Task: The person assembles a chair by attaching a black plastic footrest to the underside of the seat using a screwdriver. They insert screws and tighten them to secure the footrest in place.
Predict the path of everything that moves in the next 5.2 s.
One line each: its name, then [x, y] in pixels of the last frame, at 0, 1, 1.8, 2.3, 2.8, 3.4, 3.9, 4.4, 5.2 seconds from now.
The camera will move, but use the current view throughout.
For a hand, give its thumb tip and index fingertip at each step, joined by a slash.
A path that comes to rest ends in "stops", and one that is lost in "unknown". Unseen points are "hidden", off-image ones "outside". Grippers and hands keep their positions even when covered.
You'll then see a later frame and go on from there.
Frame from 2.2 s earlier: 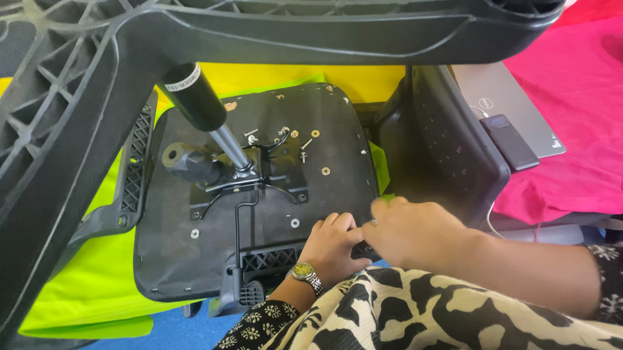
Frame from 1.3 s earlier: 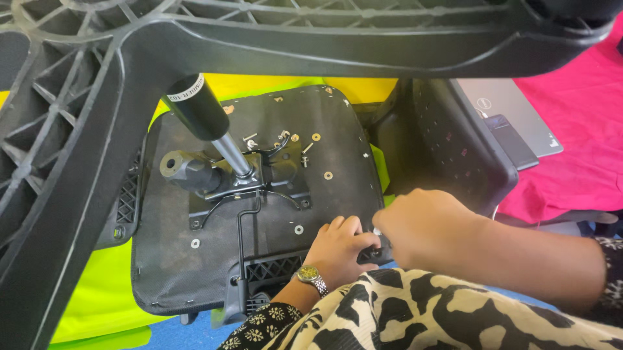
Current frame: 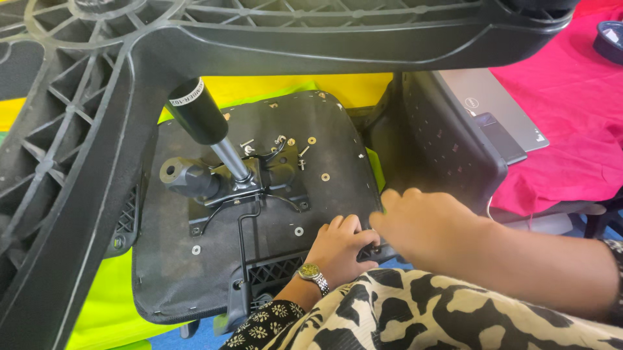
left hand: [375, 270]/[373, 248] [374, 269]/[373, 245] [375, 266]/[376, 231] [376, 266]/[376, 232] [376, 266]/[378, 234] [380, 262]/[379, 240] [374, 260]/[376, 242] [374, 261]/[369, 248] [375, 259]/[368, 240]
right hand: [420, 252]/[395, 231] [410, 244]/[399, 223] [409, 242]/[412, 236] [423, 241]/[399, 219] [406, 248]/[404, 241] [412, 234]/[412, 229] [391, 262]/[389, 253] [393, 249]/[397, 243] [394, 251]/[393, 249]

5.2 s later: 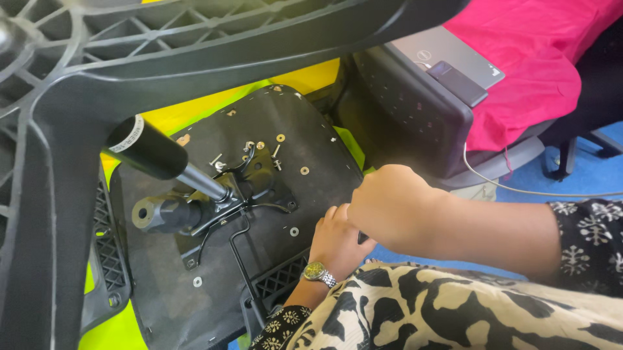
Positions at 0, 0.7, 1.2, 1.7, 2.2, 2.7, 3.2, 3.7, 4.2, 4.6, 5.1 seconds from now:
screwdriver with patterned handle: hidden hidden [366, 231] [362, 242] [358, 252] [379, 252] [319, 185] [309, 162] [279, 179] [262, 176] [272, 164]
silver metal washer: [198, 282] [198, 282] [198, 282] [198, 282] [198, 282] [198, 282] [198, 282] [198, 282] [192, 294] [188, 303] hidden
left hand: [376, 237]/[364, 221] [380, 241]/[372, 223] [380, 239]/[371, 226] [375, 238]/[368, 217] [372, 247]/[370, 226] [368, 256]/[363, 236] [366, 241]/[361, 241] [325, 242]/[325, 234] [198, 285]/[190, 278] [190, 301]/[187, 299] [264, 216]/[261, 215]
right hand: [389, 227]/[388, 225] [395, 218]/[392, 216] [400, 213]/[397, 204] [405, 222]/[391, 215] [400, 217]/[398, 213] [401, 224]/[403, 211] [343, 181]/[323, 149] [326, 178]/[307, 146] [302, 190]/[288, 185] [299, 192]/[292, 185] [297, 225]/[292, 196]

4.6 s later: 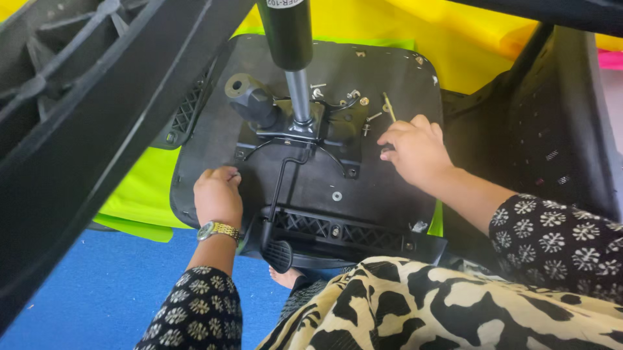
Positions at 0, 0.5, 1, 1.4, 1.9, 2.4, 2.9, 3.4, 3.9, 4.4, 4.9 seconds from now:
screwdriver with patterned handle: [393, 117] [422, 112] stops
silver metal washer: [237, 176] hidden hidden hidden [362, 171] [362, 171] [362, 171] [362, 171] [362, 171] hidden hidden
silver screw with washer: [366, 129] [366, 129] [366, 129] [366, 129] [366, 129] [366, 129] [366, 129] [366, 129] [382, 128] [381, 151] [368, 169]
left hand: [237, 176]/[235, 173] [353, 154]/[351, 151] [353, 174]/[350, 170] [350, 167]/[348, 164] [358, 169]/[352, 166] [353, 157]/[344, 181] [346, 154]/[346, 173] [362, 170]/[343, 175] [365, 174]/[349, 170] [348, 173]/[343, 172] [355, 177]/[347, 174]
right hand: [384, 158]/[382, 147] [364, 182]/[378, 156] [366, 178]/[376, 144] [367, 179]/[377, 148] [372, 186]/[375, 153] [369, 186]/[373, 153] [371, 186]/[370, 152] [381, 154]/[373, 154] [389, 131]/[381, 123] [381, 154]/[384, 146] [371, 177]/[372, 172]

